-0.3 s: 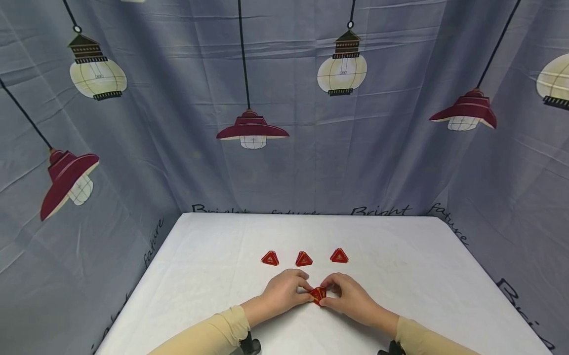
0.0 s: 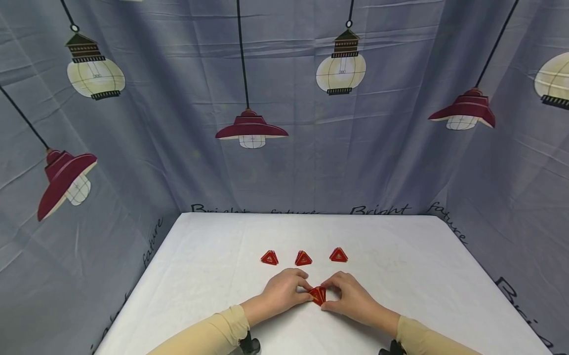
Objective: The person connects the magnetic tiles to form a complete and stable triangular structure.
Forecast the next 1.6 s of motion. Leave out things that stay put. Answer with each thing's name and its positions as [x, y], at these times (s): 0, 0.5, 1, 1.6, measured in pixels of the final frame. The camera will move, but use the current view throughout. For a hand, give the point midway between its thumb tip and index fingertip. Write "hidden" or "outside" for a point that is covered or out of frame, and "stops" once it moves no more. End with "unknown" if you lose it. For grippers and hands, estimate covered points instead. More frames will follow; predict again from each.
red triangular magnetic tile assembly: [318, 295] [320, 295] [343, 288] [364, 271]
left hand: [318, 296] [320, 296] [343, 289] [364, 271]
right hand: [325, 299] [327, 297] [351, 290] [375, 274]

